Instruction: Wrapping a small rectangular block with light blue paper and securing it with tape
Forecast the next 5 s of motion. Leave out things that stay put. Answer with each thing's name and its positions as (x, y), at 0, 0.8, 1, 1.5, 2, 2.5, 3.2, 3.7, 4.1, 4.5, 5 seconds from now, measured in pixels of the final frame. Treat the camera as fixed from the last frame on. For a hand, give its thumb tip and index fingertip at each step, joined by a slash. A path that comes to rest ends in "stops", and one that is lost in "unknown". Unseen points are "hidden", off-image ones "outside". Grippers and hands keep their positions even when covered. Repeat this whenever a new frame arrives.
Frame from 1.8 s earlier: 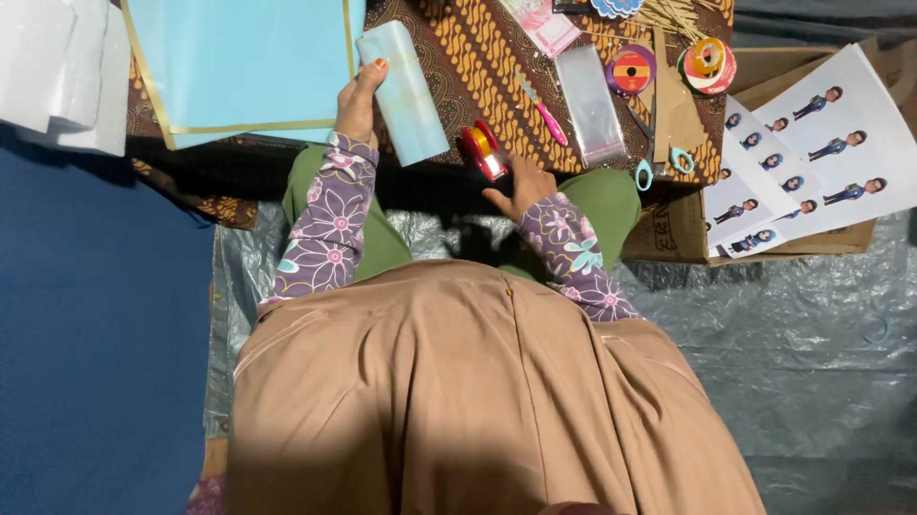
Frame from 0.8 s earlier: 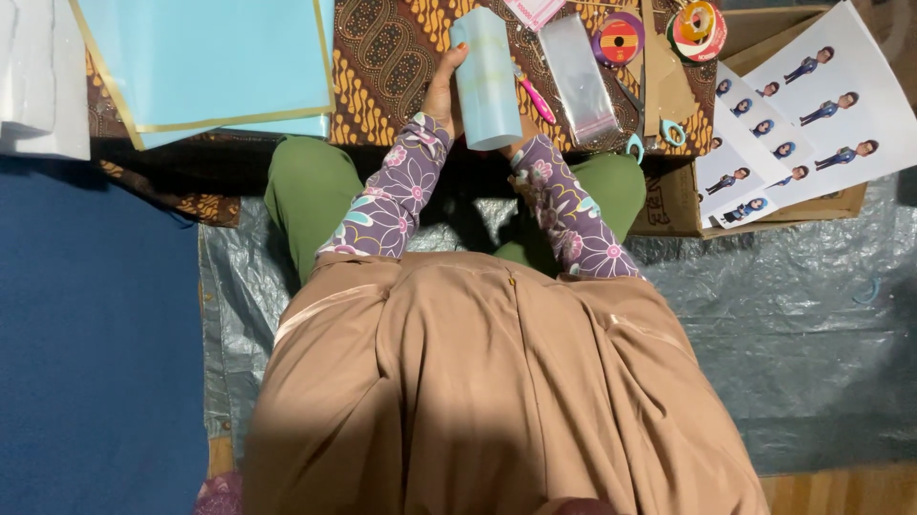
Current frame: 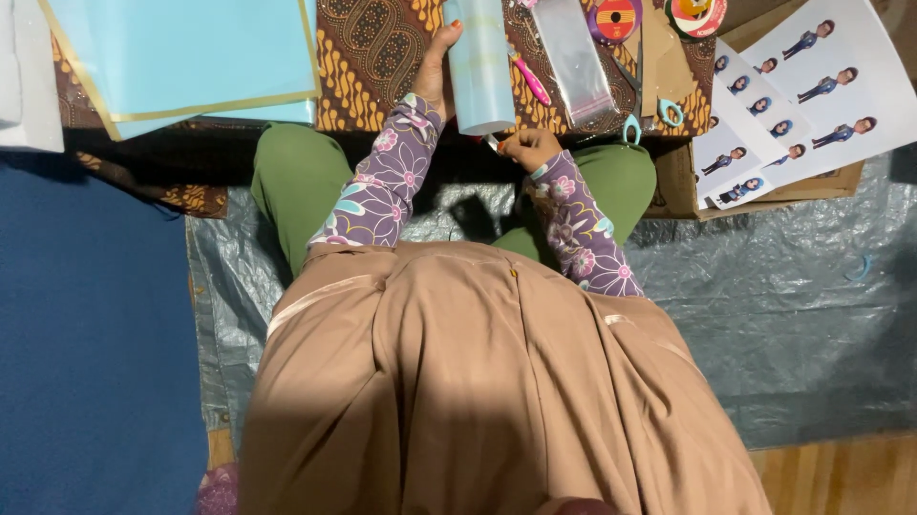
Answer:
block wrapped in light blue paper: (480, 63) (479, 68) (486, 80) (480, 98) (476, 103) (480, 101) (487, 102) (489, 93) (492, 95) (493, 94) (489, 115)
small piece of clear tape: (493, 142) (485, 153) (514, 158) (571, 109) (527, 92) (521, 87) (522, 82) (528, 77) (527, 77) hidden hidden
left hand: (458, 26)/(477, 25) (461, 32)/(481, 36) (475, 47)/(491, 51) (499, 88)/(479, 40) (500, 100)/(473, 56) (504, 105)/(474, 53) (519, 98)/(486, 52) (519, 89)/(480, 42) (523, 93)/(481, 48) (518, 92)/(477, 42) (497, 71)/(488, 50)
right hand: (501, 145)/(505, 154) (485, 159)/(503, 174) (515, 161)/(531, 173) (575, 110)/(571, 103) (526, 94)/(525, 95) (523, 83)/(529, 85) (522, 82)/(541, 96) (537, 88)/(539, 92) (540, 83)/(547, 83) (543, 79)/(571, 66) (516, 78)/(528, 42)

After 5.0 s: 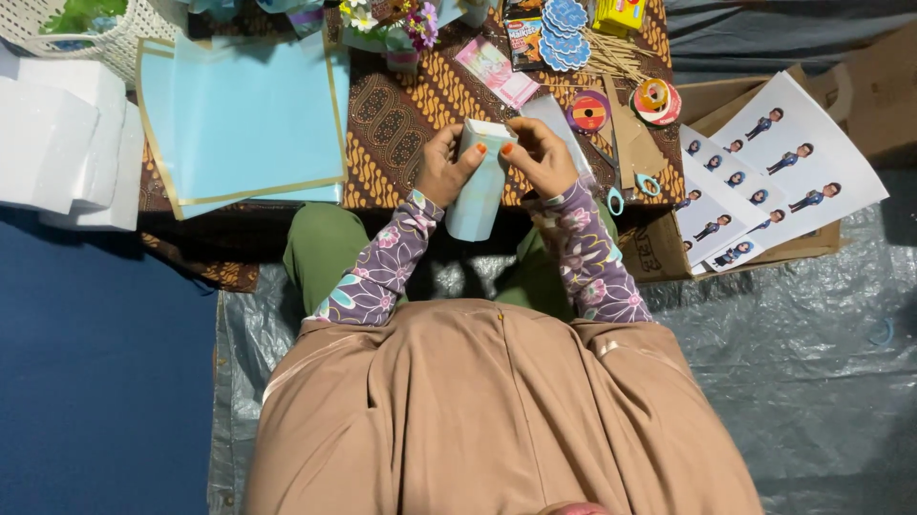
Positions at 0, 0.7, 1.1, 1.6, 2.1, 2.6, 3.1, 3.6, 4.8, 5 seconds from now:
block wrapped in light blue paper: (480, 179) (468, 163) (478, 144) (474, 161) (460, 137) (463, 148) (470, 133) (471, 133) (454, 136) (439, 136)
left hand: (484, 145)/(477, 131) (460, 120)/(464, 116) (502, 174)/(448, 119) (471, 194)/(466, 134) (460, 131)/(438, 112) (458, 128)/(438, 109) (472, 177)/(443, 137) (449, 175)/(430, 136) (442, 153)/(448, 112) (433, 152)/(425, 111)
right hand: (500, 150)/(509, 124) (475, 188)/(479, 154) (475, 179)/(505, 145) (467, 194)/(487, 142) (456, 179)/(488, 128) (478, 159)/(475, 138) (479, 149)/(481, 133) (489, 141)/(482, 137) (463, 119)/(450, 123) (457, 122)/(438, 131)

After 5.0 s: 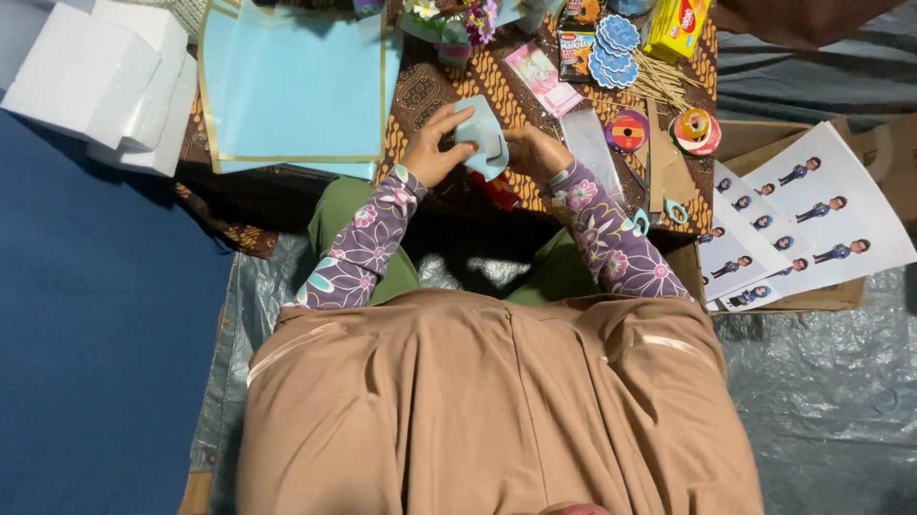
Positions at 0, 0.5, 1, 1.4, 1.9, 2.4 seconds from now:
block wrapped in light blue paper: (481, 136) (469, 139) (458, 131) (456, 118) stops
left hand: (473, 151)/(472, 111) (469, 143)/(464, 111) (457, 140)/(453, 118) (455, 129)/(439, 130) (463, 141)/(457, 129) (460, 140)/(459, 130)
right hand: (503, 125)/(481, 131) (477, 140)/(479, 152) (465, 131)/(479, 143) (465, 117)/(481, 130) (465, 119)/(480, 130) (483, 130)/(470, 118)

